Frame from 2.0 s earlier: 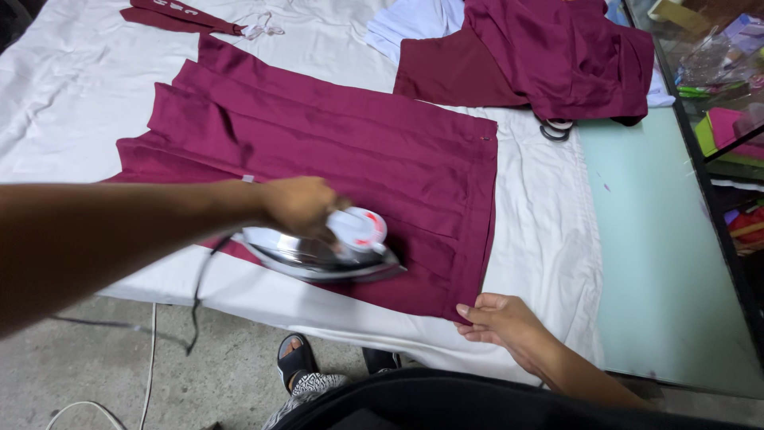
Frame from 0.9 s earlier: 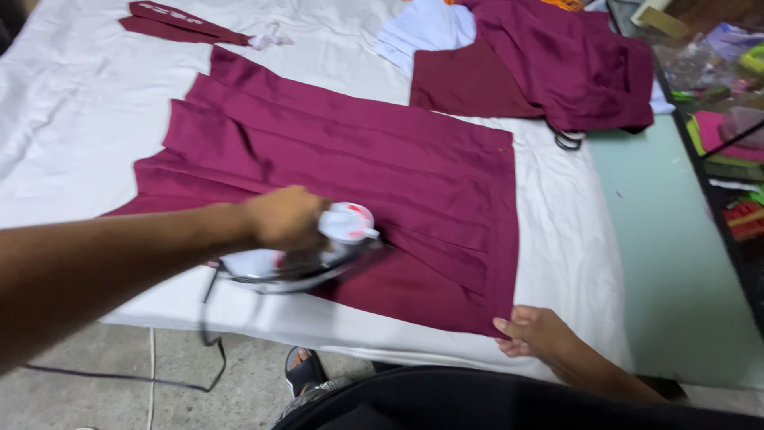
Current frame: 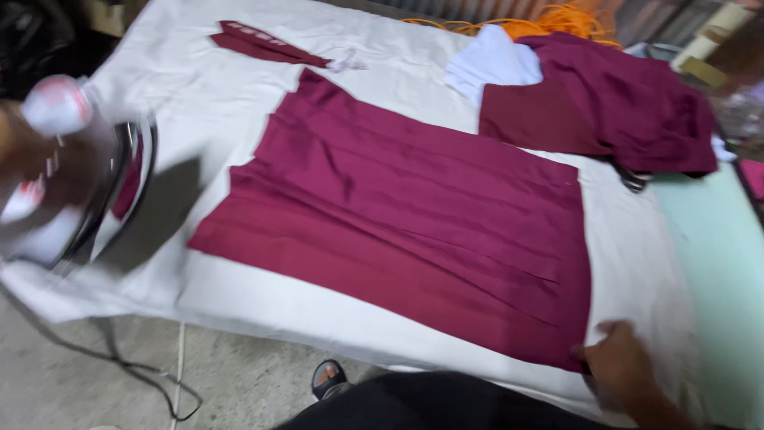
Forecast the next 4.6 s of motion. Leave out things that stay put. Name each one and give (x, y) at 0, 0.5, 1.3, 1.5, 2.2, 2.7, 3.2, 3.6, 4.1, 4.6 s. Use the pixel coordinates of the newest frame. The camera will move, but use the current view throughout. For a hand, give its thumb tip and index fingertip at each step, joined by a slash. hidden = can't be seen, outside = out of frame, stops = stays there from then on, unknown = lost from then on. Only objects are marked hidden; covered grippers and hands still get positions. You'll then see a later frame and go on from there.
white and chrome clothes iron: (74, 185) (76, 104) (122, 114) (122, 114) (122, 114) (122, 114) (122, 114) (122, 114) (143, 93) (328, 240)
magenta pleated skirt: (412, 217) (384, 205) (393, 209) (397, 214) (398, 217) (392, 210) (377, 209) (377, 209) (377, 209) (420, 224)
left hand: (93, 168)/(88, 170) (74, 136)/(37, 117) (234, 158)/(241, 174) (230, 168)/(240, 190) (230, 205)/(233, 205) (231, 202)/(208, 198) (359, 258)/(348, 219) (189, 217)/(157, 190) (108, 101)/(73, 85) (362, 233)/(406, 185)
right hand: (569, 340)/(589, 338) (477, 274)/(457, 285) (520, 293)/(511, 293) (548, 311)/(537, 312) (551, 324)/(541, 322) (534, 314)/(545, 323) (434, 302)/(463, 270) (369, 283)/(404, 253) (178, 229)/(206, 193) (559, 351)/(580, 359)

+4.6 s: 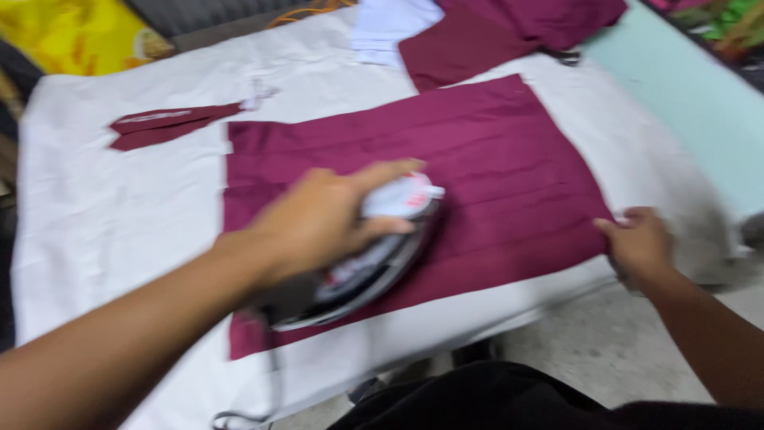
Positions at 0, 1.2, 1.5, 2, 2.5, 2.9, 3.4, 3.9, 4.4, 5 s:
white and chrome clothes iron: (358, 263) (475, 225) (374, 249) (508, 215) (498, 223) (478, 218) (324, 269) (500, 217) (381, 251) (216, 329)
magenta pleated skirt: (412, 197) (403, 185) (410, 192) (396, 190) (408, 185) (389, 188) (402, 203) (395, 193) (406, 196) (416, 206)
left hand: (403, 234)/(406, 167) (543, 195)/(545, 149) (432, 224)/(440, 172) (574, 190)/(582, 143) (570, 201)/(580, 160) (539, 197)/(552, 152) (370, 248)/(385, 195) (565, 195)/(575, 147) (433, 227)/(440, 176) (244, 310)/(260, 247)
right hand: (596, 222)/(615, 218) (604, 215)/(606, 222) (611, 212)/(609, 219) (601, 213)/(602, 219) (616, 227)/(617, 229) (605, 229)/(612, 232) (604, 207)/(612, 221) (603, 218)/(602, 219) (606, 216)/(611, 221) (403, 228)/(394, 200)

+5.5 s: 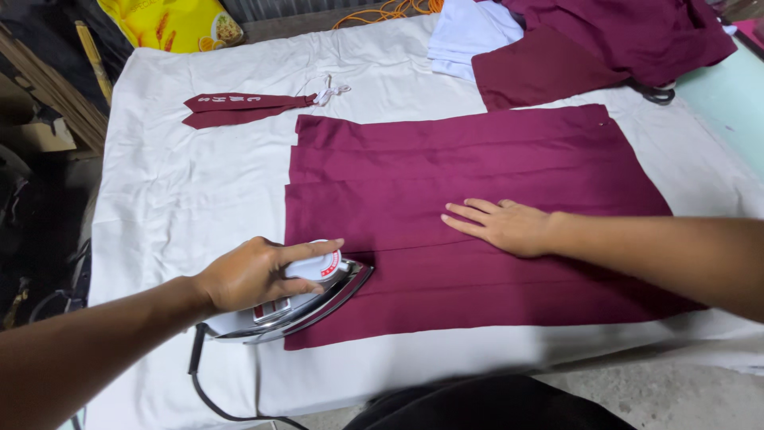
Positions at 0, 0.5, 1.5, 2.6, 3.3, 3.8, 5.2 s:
white and chrome clothes iron: (289, 299) (456, 246) (341, 260) (572, 237) (380, 255) (452, 252) (455, 245)
magenta pleated skirt: (477, 225) (472, 195) (454, 226) (475, 202) (472, 215) (469, 208) (471, 204)
left hand: (321, 295)/(341, 240) (505, 242)/(524, 197) (382, 247)/(400, 198) (630, 229)/(646, 181) (416, 249)/(430, 198) (491, 248)/(513, 202) (490, 238)/(505, 188)
right hand: (491, 234)/(446, 214) (520, 198)/(512, 190) (643, 251)/(671, 237) (678, 247)/(679, 252) (672, 246)/(677, 251) (677, 252)/(672, 249) (671, 252)/(690, 255)

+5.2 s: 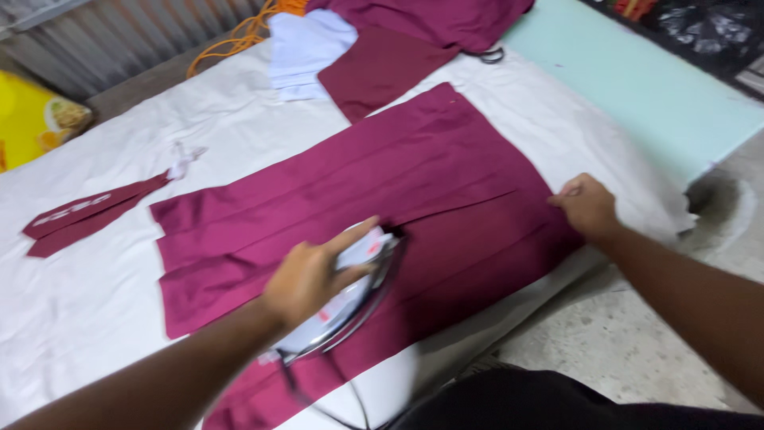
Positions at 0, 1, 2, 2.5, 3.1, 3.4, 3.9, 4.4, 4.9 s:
white and chrome clothes iron: (337, 296) (474, 225) (301, 320) (229, 360) (482, 243) (327, 343) (225, 424) outside (16, 383)
magenta pleated skirt: (370, 221) (361, 220) (377, 232) (376, 243) (361, 229) (378, 227) (383, 226) (369, 231) (370, 230)
left hand: (368, 275)/(367, 218) (517, 206)/(523, 155) (338, 301)/(345, 239) (263, 346)/(277, 279) (536, 210)/(526, 158) (350, 297)/(320, 248) (210, 363)/(158, 341) outside (97, 401)/(77, 426)
right hand: (549, 202)/(564, 199) (551, 205)/(555, 205) (545, 224)/(564, 215) (559, 221)/(565, 221) (583, 223)/(600, 229) (581, 220)/(607, 220) (574, 225)/(589, 230) (487, 202)/(484, 216) (520, 175)/(508, 178)

